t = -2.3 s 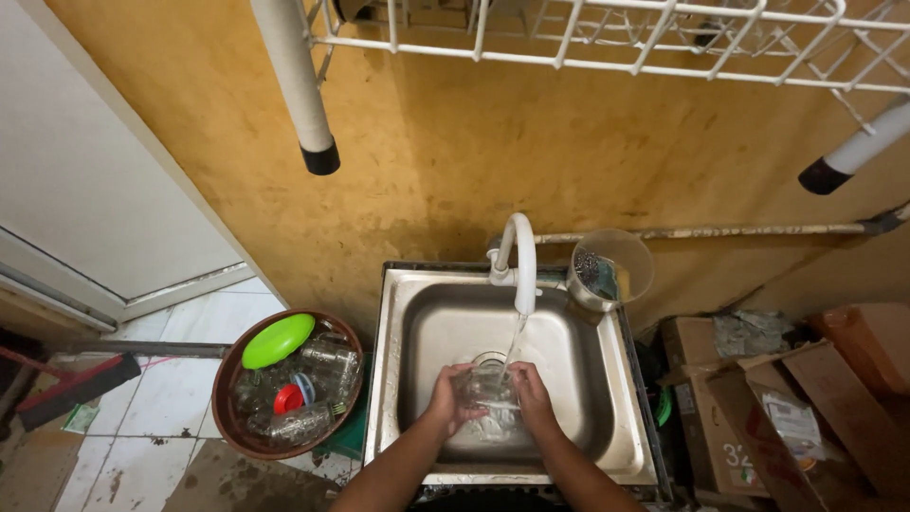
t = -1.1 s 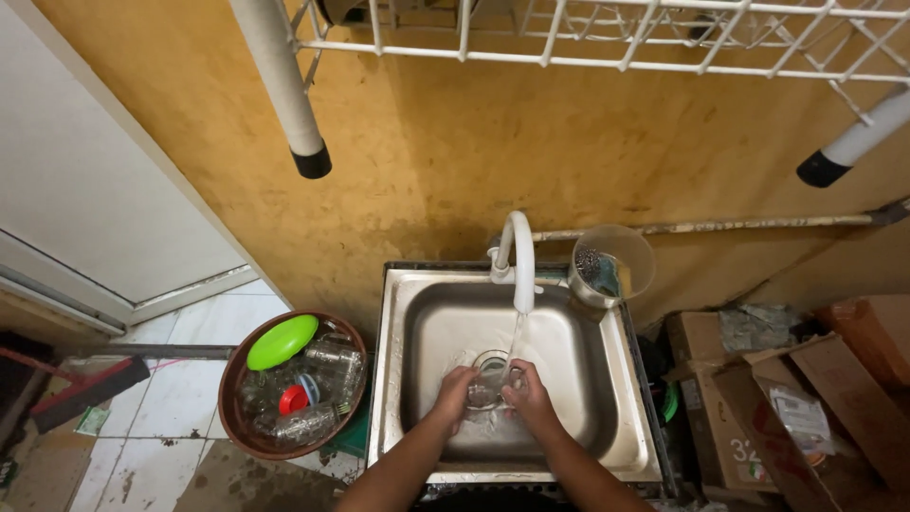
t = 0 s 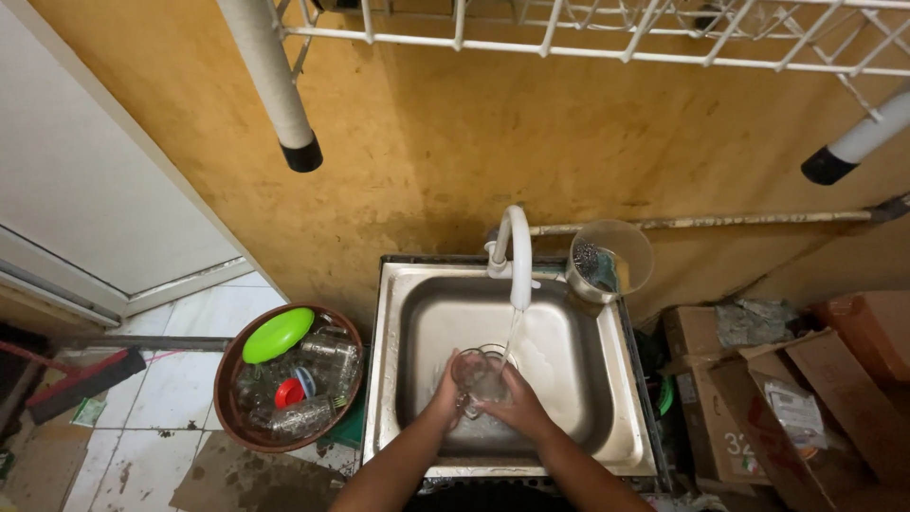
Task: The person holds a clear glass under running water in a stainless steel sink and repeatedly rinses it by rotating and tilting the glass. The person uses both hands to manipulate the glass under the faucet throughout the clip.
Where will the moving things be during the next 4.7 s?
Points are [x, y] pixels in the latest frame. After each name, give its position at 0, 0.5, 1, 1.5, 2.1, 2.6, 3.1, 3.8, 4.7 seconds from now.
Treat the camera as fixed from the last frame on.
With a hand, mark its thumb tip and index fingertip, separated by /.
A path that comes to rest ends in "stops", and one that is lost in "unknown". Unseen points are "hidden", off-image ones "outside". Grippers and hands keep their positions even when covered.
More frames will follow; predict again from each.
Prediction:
left hand: [455, 348]/[483, 358] [463, 349]/[467, 352] [457, 360]/[471, 368] [463, 366]/[490, 384] [477, 372]/[489, 378] [466, 350]/[479, 359] [456, 356]/[467, 362] [458, 355]/[475, 369] [456, 362]/[471, 381]
right hand: [471, 404]/[481, 359] [477, 398]/[493, 363] [477, 401]/[497, 357] [488, 389]/[483, 364] [485, 384]/[485, 366] [486, 383]/[494, 359] [475, 404]/[491, 364] [470, 410]/[481, 366] [511, 371]/[499, 363]

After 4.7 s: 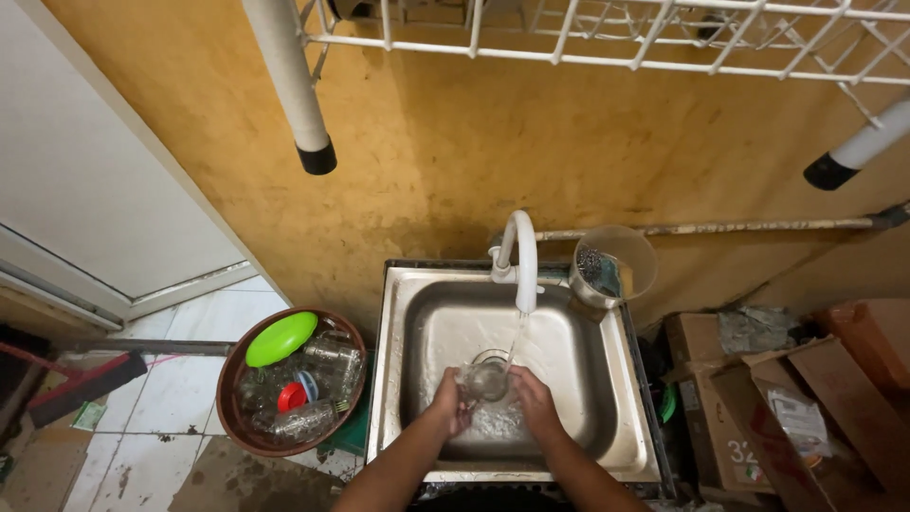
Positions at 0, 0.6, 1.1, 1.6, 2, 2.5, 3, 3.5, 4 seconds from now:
clear glass mug: [486, 383] [483, 375] [492, 379] [497, 367] [500, 366] [496, 372] [494, 370] [492, 365] [486, 365]
left hand: [460, 367]/[475, 387] [482, 380]/[491, 387] [493, 393]/[481, 354] [507, 400]/[472, 350] [511, 417]/[482, 351] [509, 419]/[483, 356] [503, 407]/[487, 362] [496, 402]/[478, 364] [500, 394]/[475, 351]
right hand: [515, 377]/[503, 369] [486, 401]/[491, 368] [524, 372]/[504, 374] [519, 372]/[511, 357] [501, 381]/[511, 349] [515, 370]/[518, 350] [515, 370]/[519, 351] [511, 373]/[513, 355] [504, 376]/[496, 356]

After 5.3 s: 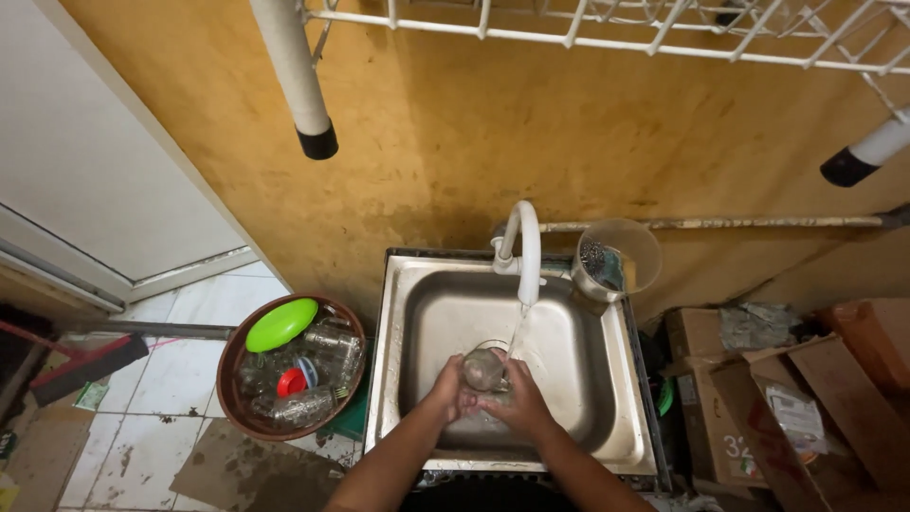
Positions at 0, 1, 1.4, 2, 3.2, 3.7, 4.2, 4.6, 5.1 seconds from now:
clear glass mug: [485, 373] [496, 377] [501, 384] [503, 383] [483, 363] [489, 366] [492, 366] [486, 354] [488, 374]
left hand: [461, 354]/[484, 371] [484, 380]/[489, 337] [483, 394]/[490, 345] [496, 400]/[491, 350] [452, 340]/[465, 347] [469, 358]/[487, 399] [502, 388]/[482, 356] [499, 377]/[469, 348] [469, 354]/[472, 404]
right hand: [476, 401]/[492, 351] [520, 366]/[511, 347] [533, 362]/[513, 354] [539, 359]/[508, 366] [521, 363]/[507, 357] [499, 377]/[497, 358] [504, 382]/[508, 344] [491, 377]/[492, 349] [485, 389]/[492, 375]

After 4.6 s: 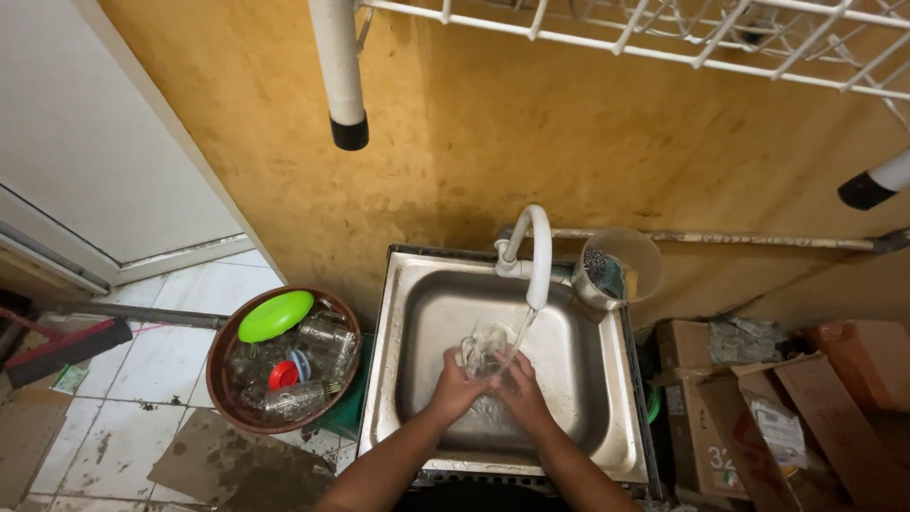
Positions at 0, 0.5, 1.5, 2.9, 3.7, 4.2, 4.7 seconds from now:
clear glass mug: [486, 356] [487, 376] [486, 382] [487, 368] stops
left hand: [500, 379]/[469, 349] [469, 355]/[470, 406] [499, 408]/[489, 387] [471, 371]/[484, 424] [475, 349]/[453, 353] [466, 359]/[489, 384] [469, 374]/[449, 347]
right hand: [491, 379]/[492, 351] [484, 391]/[491, 377] [491, 395]/[489, 359] [484, 391]/[502, 345] [495, 373]/[488, 351] [476, 394]/[491, 349] [493, 384]/[507, 358]

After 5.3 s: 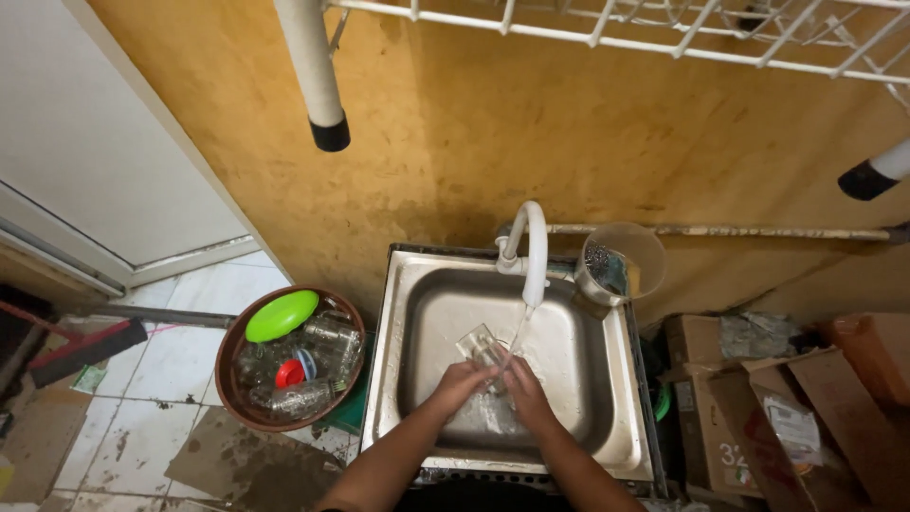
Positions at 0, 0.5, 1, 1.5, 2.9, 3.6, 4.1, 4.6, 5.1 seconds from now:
clear glass mug: [485, 357] [487, 365] [487, 364] [496, 368] [501, 386] [483, 381] [492, 382] [494, 372] [490, 359]
left hand: [498, 369]/[497, 376] [465, 370]/[481, 377] [494, 380]/[470, 358] [474, 350]/[483, 368] [504, 421]/[508, 356] [458, 354]/[488, 371] [487, 405]/[495, 414] [496, 393]/[476, 342] [493, 364]/[493, 381]
right hand: [504, 370]/[497, 345] [491, 388]/[495, 352] [502, 377]/[509, 345] [510, 372]/[523, 342] [523, 356]/[510, 358] [516, 367]/[497, 367] [512, 363]/[496, 359] [520, 361]/[501, 392] [516, 364]/[512, 374]

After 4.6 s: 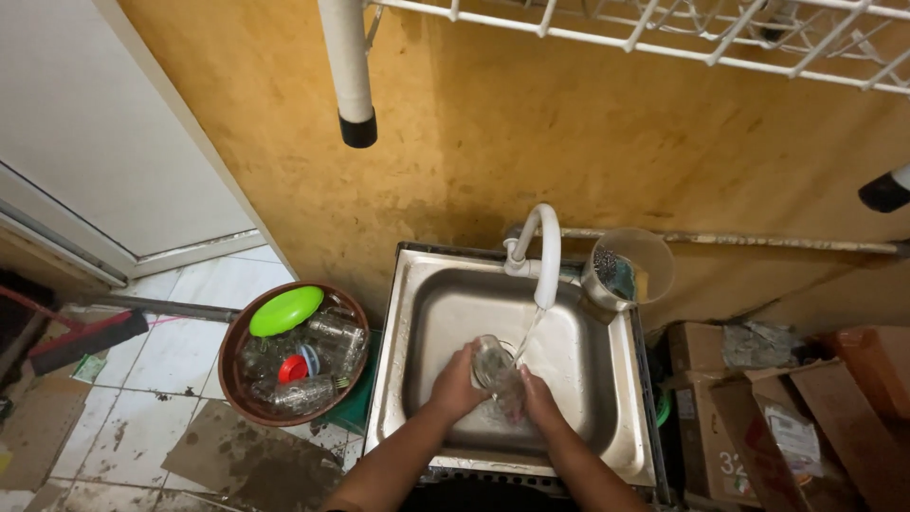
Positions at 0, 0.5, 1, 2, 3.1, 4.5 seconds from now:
left hand: [498, 392]/[479, 341] [496, 363]/[495, 380] [456, 346]/[488, 397] [467, 340]/[496, 362] [479, 389]/[489, 394] [487, 401]/[484, 352]
right hand: [522, 362]/[502, 392] [517, 364]/[514, 374] [502, 374]/[497, 347] [516, 361]/[518, 345] [514, 366]/[507, 350] [522, 370]/[521, 360]

